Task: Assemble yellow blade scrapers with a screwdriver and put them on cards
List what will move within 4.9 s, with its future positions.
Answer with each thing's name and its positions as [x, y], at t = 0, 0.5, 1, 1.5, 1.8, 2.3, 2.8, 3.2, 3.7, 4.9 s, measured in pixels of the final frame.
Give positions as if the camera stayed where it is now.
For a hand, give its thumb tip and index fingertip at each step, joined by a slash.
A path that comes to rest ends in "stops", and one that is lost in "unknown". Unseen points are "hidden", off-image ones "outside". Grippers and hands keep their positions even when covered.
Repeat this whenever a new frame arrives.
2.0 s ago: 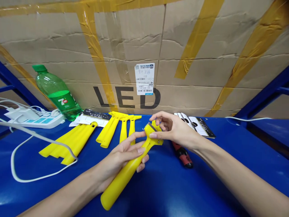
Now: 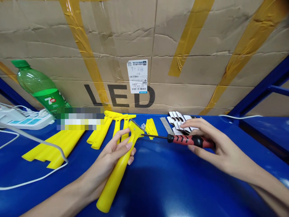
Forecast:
yellow blade scraper: [121, 165] [120, 165] [120, 168] [119, 167] [120, 167] [122, 171] [122, 172] [119, 175] [116, 171] [117, 177]
red and black screwdriver: [182, 139] [178, 134] [178, 134] [179, 136] [179, 136] [181, 137] [179, 138] [177, 140] [175, 137] [176, 139]
left hand: [135, 141]/[130, 129] [135, 140]/[131, 131] [136, 143]/[132, 132] [136, 143]/[132, 131] [136, 144]/[132, 132] [139, 146]/[135, 133] [138, 145]/[133, 133] [140, 147]/[133, 136] [138, 143]/[129, 134] [140, 146]/[130, 138]
right hand: [186, 142]/[180, 130] [185, 136]/[183, 129] [186, 137]/[185, 132] [186, 133]/[184, 134] [184, 138]/[186, 133] [190, 128]/[187, 131] [187, 133]/[183, 130] [187, 132]/[182, 131] [184, 139]/[181, 134] [182, 139]/[180, 135]

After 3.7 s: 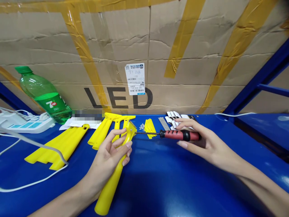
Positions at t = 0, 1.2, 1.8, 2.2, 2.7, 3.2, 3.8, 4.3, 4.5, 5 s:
yellow blade scraper: [117, 167] [118, 173] [117, 173] [119, 172] [118, 172] [117, 171] [117, 175] [115, 171] [118, 174] [119, 173]
red and black screwdriver: [172, 134] [173, 137] [174, 135] [174, 136] [175, 136] [172, 136] [175, 138] [172, 140] [175, 141] [174, 147]
left hand: [137, 140]/[129, 133] [139, 143]/[130, 137] [141, 144]/[128, 137] [141, 143]/[128, 136] [140, 144]/[128, 136] [140, 142]/[127, 134] [140, 145]/[129, 139] [137, 142]/[126, 135] [139, 144]/[129, 138] [141, 143]/[130, 138]
right hand: [180, 136]/[177, 132] [178, 136]/[176, 133] [181, 134]/[181, 135] [180, 137]/[180, 137] [179, 135]/[177, 135] [179, 133]/[177, 135] [177, 133]/[175, 135] [174, 142]/[172, 137] [175, 134]/[174, 140] [173, 152]/[164, 142]

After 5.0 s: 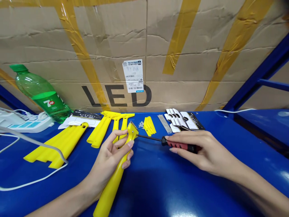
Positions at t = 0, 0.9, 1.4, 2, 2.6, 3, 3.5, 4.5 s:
red and black screwdriver: [173, 143] [176, 138] [177, 138] [176, 139] [174, 133] [177, 132] [174, 132] [174, 132]
right hand: [171, 148]/[162, 138] [177, 145]/[171, 136] [176, 144]/[171, 135] [176, 145]/[171, 136] [180, 133]/[179, 125] [185, 122]/[182, 128] [185, 125]/[177, 123] [182, 134]/[179, 122]

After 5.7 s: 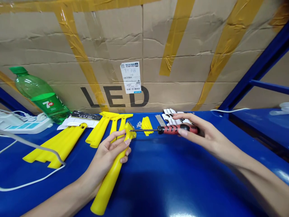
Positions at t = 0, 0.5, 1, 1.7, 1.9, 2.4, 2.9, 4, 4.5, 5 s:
right hand: [179, 123]/[174, 121] [177, 128]/[172, 119] [179, 121]/[175, 126] [176, 130]/[175, 126] [182, 118]/[177, 127] [178, 126]/[176, 126] [177, 131]/[178, 126] [178, 121]/[177, 131] [178, 120]/[175, 127] [175, 132]/[173, 127]

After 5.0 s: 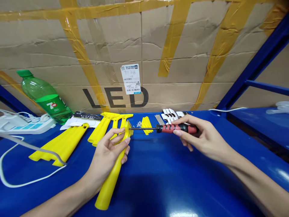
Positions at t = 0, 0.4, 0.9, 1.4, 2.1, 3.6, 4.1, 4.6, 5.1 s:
yellow blade scraper: [116, 164] [116, 163] [113, 165] [114, 160] [135, 136] [137, 129] [132, 121] [135, 126] [137, 123]
red and black screwdriver: [168, 129] [168, 130] [170, 131] [168, 125] [164, 134] [168, 144] stops
black and white packaging card: hidden hidden [185, 117] [185, 117] [185, 117] [170, 124] [153, 131] [153, 130] [156, 130]
left hand: [136, 138]/[126, 133] [137, 137]/[125, 131] [135, 138]/[125, 131] [129, 132]/[123, 124] [151, 120]/[148, 114] [131, 118]/[134, 114] [125, 117]/[126, 111] [126, 120]/[127, 114] [128, 119]/[128, 112]
right hand: [173, 130]/[172, 126] [174, 126]/[171, 127] [171, 135]/[168, 127] [175, 120]/[168, 120] [162, 144]/[159, 137] [186, 129]/[184, 131] [159, 145]/[163, 139] [160, 148]/[157, 129] [163, 130]/[160, 116]

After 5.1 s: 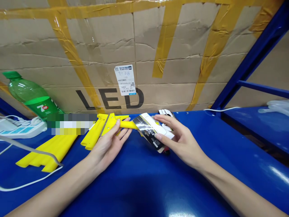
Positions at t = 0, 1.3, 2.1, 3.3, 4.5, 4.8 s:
yellow blade scraper: [131, 125] [136, 128] [151, 145] [127, 125] [65, 148] [69, 146]
black and white packaging card: [150, 132] [151, 133] [143, 143] [132, 110] [67, 121] [74, 123]
left hand: [122, 121]/[122, 113] [126, 125]/[125, 116] [130, 125]/[130, 124] [128, 135]/[125, 123] [74, 137]/[67, 134] [75, 136]/[71, 133]
right hand: [156, 133]/[154, 117] [152, 138]/[160, 127] [149, 147]/[146, 135] [135, 111]/[139, 106] [80, 120]/[79, 118] [90, 121]/[88, 115]

